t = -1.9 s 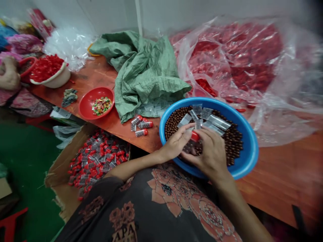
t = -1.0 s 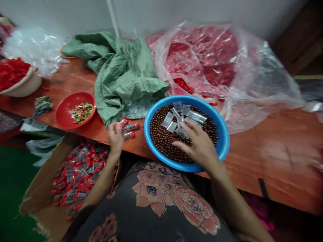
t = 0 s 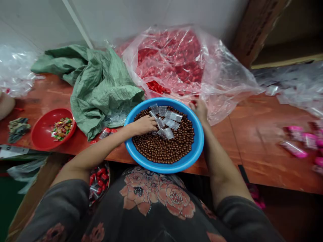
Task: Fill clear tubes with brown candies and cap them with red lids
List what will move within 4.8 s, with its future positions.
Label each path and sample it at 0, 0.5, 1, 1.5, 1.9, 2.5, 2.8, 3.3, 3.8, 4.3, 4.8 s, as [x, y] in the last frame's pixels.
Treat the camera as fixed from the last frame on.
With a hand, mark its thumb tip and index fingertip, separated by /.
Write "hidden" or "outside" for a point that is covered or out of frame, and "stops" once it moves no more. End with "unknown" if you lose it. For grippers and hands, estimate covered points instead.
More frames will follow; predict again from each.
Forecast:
clear plastic tube: [154, 131] [157, 143] [165, 144] [173, 141] [168, 138] [165, 138] [164, 137] [160, 139] [160, 142] stops
red flip-top lid: [194, 102] [223, 138] [199, 139] [206, 137] [196, 136] [176, 129] [170, 127] [159, 131] stops
left hand: [154, 130]/[156, 132] [155, 146]/[155, 147] [165, 149]/[165, 147] [170, 147]/[172, 140] [167, 145]/[172, 135] [164, 146]/[168, 137] [161, 139]/[165, 135] [160, 141]/[163, 135] [161, 142]/[163, 135] [161, 144]/[164, 137] [160, 142]/[161, 136]
right hand: [191, 101]/[192, 100] [240, 134]/[239, 135] [205, 142]/[209, 138] [207, 140]/[207, 132] [201, 138]/[198, 128] [177, 137]/[178, 126] [174, 134]/[175, 124] [167, 140]/[168, 124] [167, 141]/[173, 127] [167, 143]/[173, 128] [156, 148]/[160, 129]

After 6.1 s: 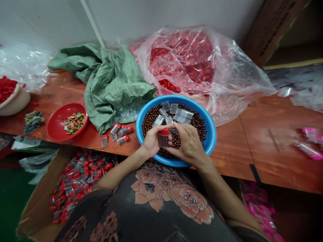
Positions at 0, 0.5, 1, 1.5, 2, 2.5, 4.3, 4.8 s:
red flip-top lid: [164, 132] [163, 138] hidden hidden hidden hidden hidden hidden
clear plastic tube: hidden hidden hidden hidden hidden hidden [160, 140] [167, 141]
left hand: [164, 127]/[175, 125] [163, 130]/[169, 126] [112, 124]/[115, 124] [112, 135]/[106, 129] [124, 141]/[124, 131] [92, 164]/[93, 158] [161, 142]/[161, 140] [167, 141]/[168, 139]
right hand: [165, 145]/[173, 124] [161, 147]/[163, 135] unknown

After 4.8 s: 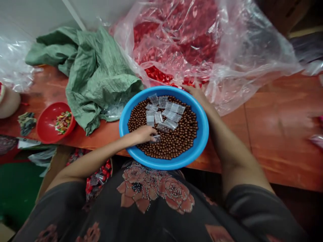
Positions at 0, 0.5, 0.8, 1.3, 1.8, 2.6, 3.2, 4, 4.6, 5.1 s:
clear plastic tube: [155, 138] [164, 139] [169, 137] [164, 132] [169, 137] [171, 133] [153, 136] stops
red flip-top lid: hidden [238, 113] [222, 129] [194, 133] [205, 135] [205, 129] [169, 129] [159, 131] [158, 130] [154, 131]
left hand: [155, 139]/[157, 136] [164, 140]/[165, 139] [165, 141]/[166, 135] [158, 138]/[164, 132] [165, 140]/[169, 139] [167, 138]/[172, 132] [149, 142]/[155, 134] [147, 142]/[151, 134] [149, 140]/[150, 133] [149, 139]/[151, 132]

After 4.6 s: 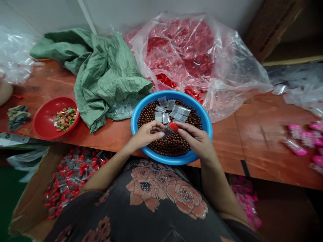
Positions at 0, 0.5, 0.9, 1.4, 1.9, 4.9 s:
clear plastic tube: [167, 130] [168, 132] [167, 133] [166, 139] [169, 137] [112, 133]
red flip-top lid: [174, 126] [171, 127] [169, 125] [166, 131] [172, 129] [113, 127]
left hand: [165, 135]/[164, 130] [165, 134]/[165, 129] [168, 133]/[165, 128] [165, 122]/[172, 121] [174, 132]/[176, 122] [174, 134]/[177, 130]
right hand: [178, 130]/[174, 123] [179, 134]/[171, 125] [166, 138]/[171, 119] [163, 142]/[165, 127] [168, 142]/[173, 122] unknown

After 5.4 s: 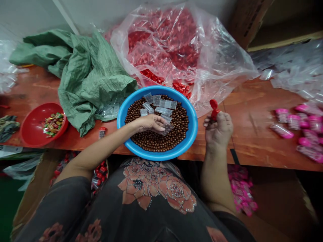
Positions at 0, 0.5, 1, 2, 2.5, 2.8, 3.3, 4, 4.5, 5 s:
clear plastic tube: [167, 128] [160, 125] [154, 127] [150, 126] [139, 123] [139, 123] [151, 129] [147, 135] [148, 140] [148, 140]
red flip-top lid: [214, 110] [171, 116] [164, 120] [159, 127] [153, 135] [154, 131] [156, 123] [149, 127] [148, 133] [152, 132]
left hand: [164, 131]/[168, 125] [156, 133]/[159, 124] [152, 134]/[158, 122] [148, 129]/[149, 122] [132, 117]/[138, 117] [136, 122]/[141, 118] [148, 134]/[153, 126] [144, 125]/[148, 117] [144, 124]/[153, 119] [148, 124]/[153, 119]
right hand: [220, 113]/[217, 115] [171, 121]/[168, 115] [165, 124]/[162, 119] [161, 128]/[163, 107] [155, 137]/[154, 133] [160, 138]/[162, 138] [160, 129]/[156, 118] [145, 141]/[144, 123] [144, 145]/[145, 130] [146, 146]/[151, 126]

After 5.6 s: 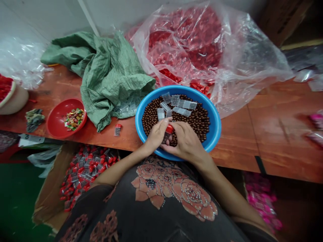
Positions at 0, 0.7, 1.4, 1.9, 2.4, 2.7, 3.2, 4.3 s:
clear plastic tube: [168, 137] [149, 130] [124, 125] stops
red flip-top lid: [170, 129] [151, 122] [125, 120] stops
clear plastic tube: hidden hidden [178, 125] [180, 124] [184, 129] [187, 128] [193, 127] [175, 132]
red flip-top lid: hidden hidden hidden [217, 99] [249, 116] [256, 128] [236, 130] [192, 121]
left hand: [168, 119]/[173, 118] [145, 115]/[148, 115] [162, 117]/[165, 116] [177, 126]/[182, 122] [183, 131]/[183, 131] [189, 131]/[187, 129] [191, 130]/[190, 125] [173, 135]/[175, 129]
right hand: [163, 143]/[167, 125] [164, 138]/[169, 115] unknown

